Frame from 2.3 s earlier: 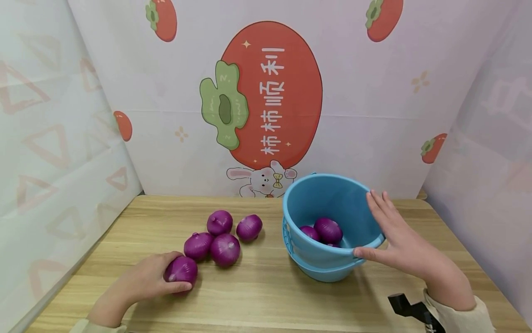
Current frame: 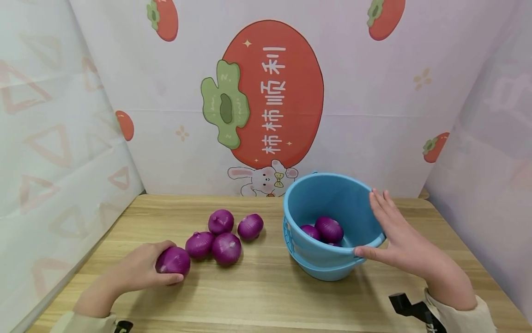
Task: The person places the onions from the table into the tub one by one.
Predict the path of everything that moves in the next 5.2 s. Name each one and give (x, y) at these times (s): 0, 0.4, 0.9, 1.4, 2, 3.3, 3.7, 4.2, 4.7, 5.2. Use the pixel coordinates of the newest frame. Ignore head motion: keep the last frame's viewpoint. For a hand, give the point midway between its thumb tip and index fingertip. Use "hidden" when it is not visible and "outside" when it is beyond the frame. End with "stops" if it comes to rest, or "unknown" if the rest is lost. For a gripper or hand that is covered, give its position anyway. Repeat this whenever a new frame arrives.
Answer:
purple onion: (173, 264) (171, 258) (170, 251) (167, 242) (171, 237) (182, 234) (187, 233) (195, 236) (205, 236) (219, 237)
left hand: (179, 267) (177, 263) (176, 255) (173, 246) (177, 240) (189, 238) (194, 238) (202, 241) (213, 241) (227, 242)

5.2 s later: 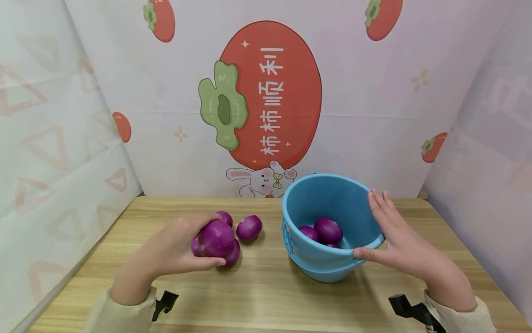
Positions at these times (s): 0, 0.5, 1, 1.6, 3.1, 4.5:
purple onion: (217, 240) (235, 236) (243, 235) (250, 231) (274, 222) (300, 215)
left hand: (225, 244) (242, 241) (251, 240) (258, 236) (281, 226) (307, 220)

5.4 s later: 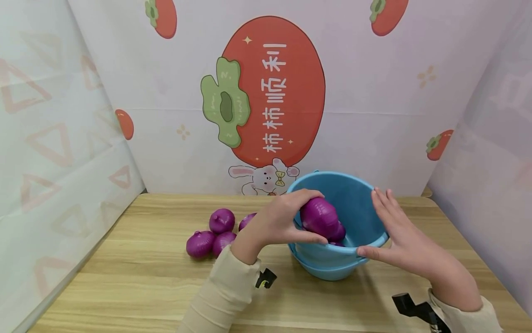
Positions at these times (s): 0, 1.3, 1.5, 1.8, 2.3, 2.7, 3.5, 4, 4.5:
purple onion: (319, 217) (312, 228) stops
left hand: (326, 223) (323, 220) (321, 222) (316, 223) (305, 224) (294, 221) (273, 221) (259, 226) (243, 230)

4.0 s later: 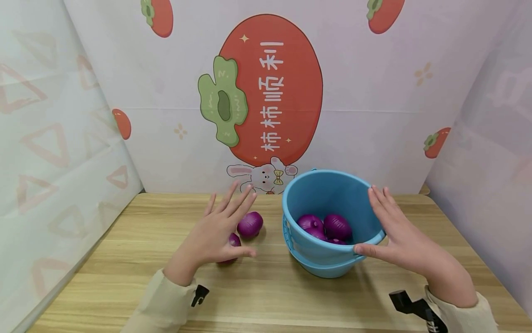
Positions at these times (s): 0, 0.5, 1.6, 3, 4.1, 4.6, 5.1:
left hand: (256, 225) (241, 229) (218, 229) (208, 240) (207, 243) stops

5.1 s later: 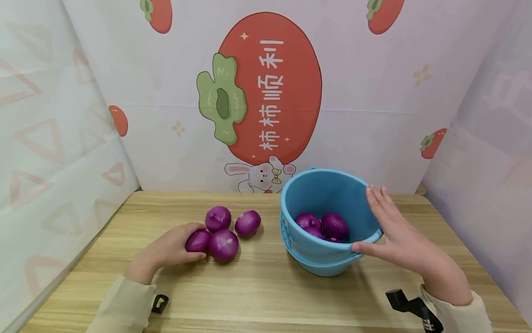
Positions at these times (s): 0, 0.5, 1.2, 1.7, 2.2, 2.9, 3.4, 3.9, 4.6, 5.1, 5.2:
purple onion: (197, 241) (197, 242) (195, 242) (195, 242) (192, 240) (190, 237) (195, 233) (199, 230) (204, 227) (207, 225) (209, 225)
left hand: (205, 244) (203, 244) (200, 243) (201, 243) (197, 240) (195, 238) (202, 234) (207, 230) (212, 229) (216, 226) (217, 226)

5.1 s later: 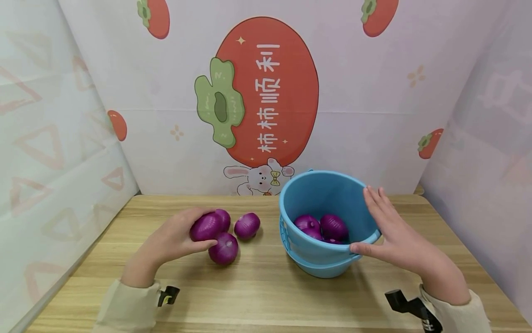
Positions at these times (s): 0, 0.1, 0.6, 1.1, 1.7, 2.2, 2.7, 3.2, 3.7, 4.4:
purple onion: (206, 228) (208, 227) (210, 227) (215, 227) (224, 224) (232, 220) (239, 214) (245, 212) (254, 210) (271, 210)
left hand: (215, 229) (216, 229) (219, 229) (224, 230) (233, 226) (242, 223) (249, 218) (256, 215) (265, 213) (282, 214)

